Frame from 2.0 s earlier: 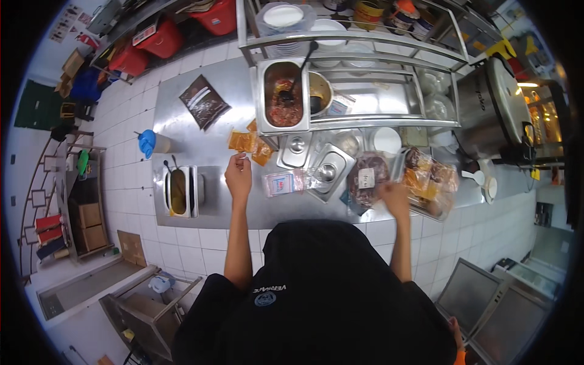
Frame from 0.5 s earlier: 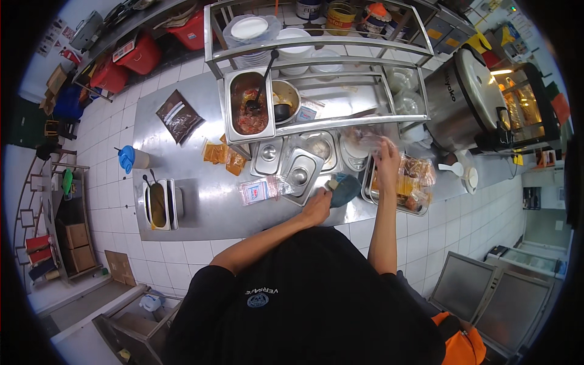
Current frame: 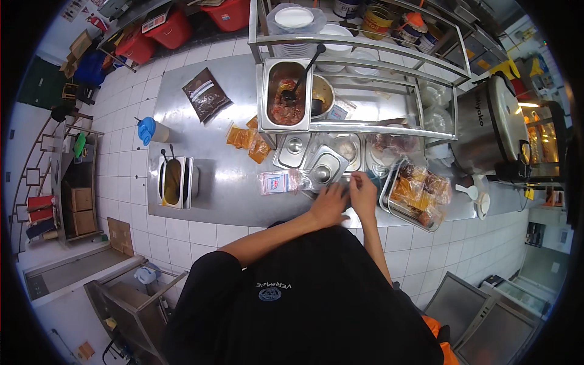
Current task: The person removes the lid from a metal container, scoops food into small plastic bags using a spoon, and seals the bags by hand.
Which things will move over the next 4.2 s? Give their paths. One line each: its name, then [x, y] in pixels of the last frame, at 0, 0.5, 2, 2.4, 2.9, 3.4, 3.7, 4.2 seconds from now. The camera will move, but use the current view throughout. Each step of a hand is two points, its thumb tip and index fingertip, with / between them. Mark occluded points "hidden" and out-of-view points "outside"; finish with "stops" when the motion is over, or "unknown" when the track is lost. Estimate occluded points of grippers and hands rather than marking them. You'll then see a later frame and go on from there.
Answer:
small clear plastic bag: hidden [305, 180] [328, 164] [317, 165] [316, 180] [316, 174] [302, 184] [305, 182]
left hand: [344, 218]/[348, 191] [290, 195]/[285, 168] [315, 170]/[319, 169] [319, 176]/[320, 176] [318, 191]/[317, 193] [312, 179]/[307, 181] [301, 173]/[299, 175] [300, 180]/[302, 176]
right hand: [352, 178]/[355, 174] [324, 173]/[326, 173] [342, 157]/[347, 155] [318, 172]/[322, 171] [317, 184]/[320, 190] [321, 175]/[325, 176] [304, 195]/[305, 191] [317, 174]/[314, 175]

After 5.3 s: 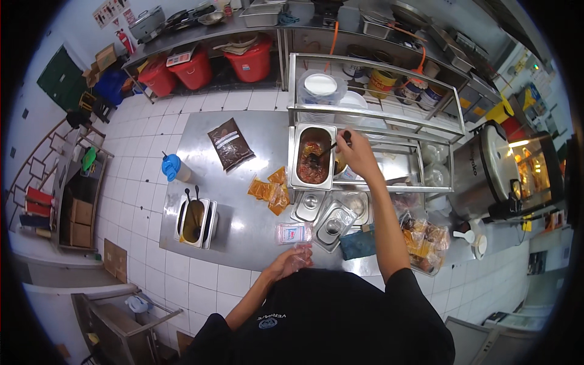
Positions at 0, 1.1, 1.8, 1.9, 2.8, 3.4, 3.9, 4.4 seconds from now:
black ladle: [328, 151] [327, 170] [351, 156] [354, 152] [340, 137] [317, 133] [319, 136] [311, 140]
small clear plastic bag: [300, 257] [288, 195] [296, 172] [297, 169] [311, 169] [312, 162] stops
left hand: [301, 250]/[312, 246] [294, 197]/[296, 184] [306, 180]/[293, 159] [309, 177]/[296, 156] [323, 181]/[314, 154] [320, 169]/[306, 147] [321, 166]/[305, 146] [321, 163]/[303, 143]
right hand: [339, 135]/[341, 135] [342, 161]/[337, 167] [385, 148]/[373, 151] [390, 141]/[378, 145] [354, 111]/[350, 121] [319, 118]/[324, 115] [322, 125]/[324, 120] [313, 140]/[310, 132]

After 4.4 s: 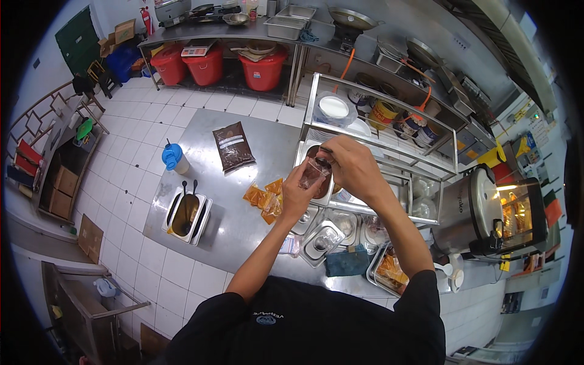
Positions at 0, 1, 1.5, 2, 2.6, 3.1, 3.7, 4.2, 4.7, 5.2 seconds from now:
black ladle: [326, 156] [354, 150] [337, 162] stops
small clear plastic bag: [314, 173] [305, 168] [317, 171] [327, 178] [339, 180] [336, 191] [357, 255] [416, 276] hidden hidden
left hand: [322, 180]/[309, 158] [314, 172]/[299, 151] [323, 175]/[309, 151] [329, 177]/[323, 156] [330, 171]/[333, 168] [330, 182]/[332, 180] [347, 251]/[351, 244] [306, 236]/[305, 226] [331, 269]/[331, 262] [311, 257]/[308, 250]
right hand: [325, 157]/[325, 149] [377, 134]/[369, 142] [326, 177]/[329, 168] [347, 173]/[347, 171] [349, 175]/[347, 173] [343, 187]/[341, 184] [366, 257]/[363, 254] [411, 278]/[414, 274] [349, 268]/[352, 259] [325, 248]/[330, 241]

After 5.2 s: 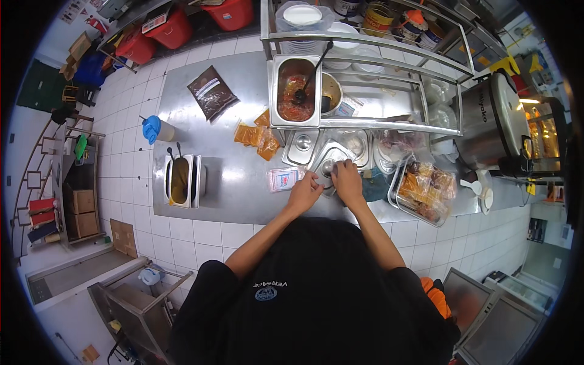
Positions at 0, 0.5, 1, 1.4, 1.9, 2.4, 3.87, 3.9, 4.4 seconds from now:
left hand: [322, 187]/[317, 179] [330, 178]/[328, 169] [325, 178]/[325, 176] [322, 184]/[321, 184] [322, 188]/[320, 189] [316, 178]/[311, 182] [319, 172]/[320, 165] [319, 169]/[320, 164] [322, 178]/[319, 175]
right hand: [335, 173]/[339, 165] [334, 171]/[330, 173] [330, 174]/[329, 174] [328, 181]/[323, 181] [322, 182]/[323, 185] [330, 178]/[331, 175] [340, 174]/[337, 174] stops

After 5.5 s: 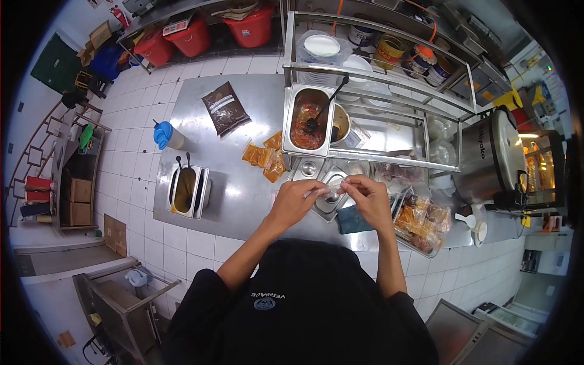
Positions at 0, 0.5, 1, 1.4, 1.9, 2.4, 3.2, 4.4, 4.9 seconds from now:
black ladle: [327, 105] [327, 105] [327, 105] [327, 105] [327, 105] [327, 104] [318, 124] [344, 129] [348, 123]
small clear plastic bag: [333, 189] [328, 197] [327, 195] [317, 197] [306, 201] [302, 229] [279, 161] [277, 153] [280, 141]
left hand: [325, 191]/[325, 188] [319, 192]/[325, 192] [321, 192]/[329, 190] [318, 205]/[321, 174] [317, 215]/[319, 208] [302, 218]/[311, 215] [284, 162]/[282, 147] [290, 160]/[276, 137] [297, 148]/[284, 126]
right hand: [343, 186]/[341, 180] [336, 209]/[333, 198] [340, 193]/[341, 187] [335, 198]/[333, 194] [338, 142]/[336, 143] [331, 104]/[333, 103] [322, 126]/[320, 121] [365, 123]/[357, 126] [372, 117]/[363, 120]

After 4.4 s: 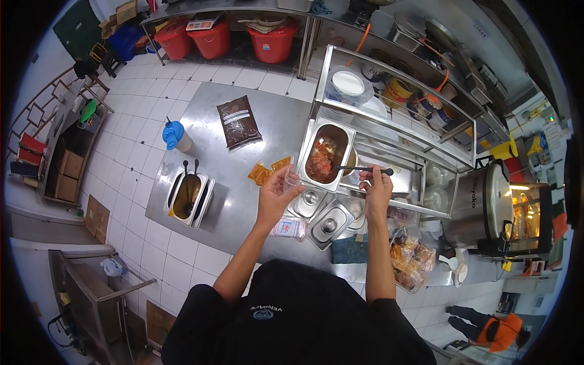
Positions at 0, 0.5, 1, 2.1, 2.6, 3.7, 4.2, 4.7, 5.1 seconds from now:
black ladle: [355, 168] [361, 163] [371, 150] [359, 160] [356, 149] [337, 123] [325, 115] [320, 114] [317, 115]
small clear plastic bag: [291, 180] [296, 170] [312, 163] [313, 160] [320, 163] stops
left hand: [303, 189]/[292, 165] [312, 179]/[303, 156] [324, 174]/[313, 150] [325, 171]/[314, 149] [327, 173]/[322, 149] [329, 166]/[320, 145] [330, 165]/[320, 146] [331, 164]/[320, 150] [331, 163]/[321, 144]
right hand: [376, 166]/[368, 167] [384, 162]/[375, 162] [403, 153]/[392, 152] [377, 162]/[370, 160] [364, 141]/[364, 142] [337, 113]/[344, 113] [329, 119]/[335, 118] [320, 123]/[327, 117] [319, 123]/[323, 118]

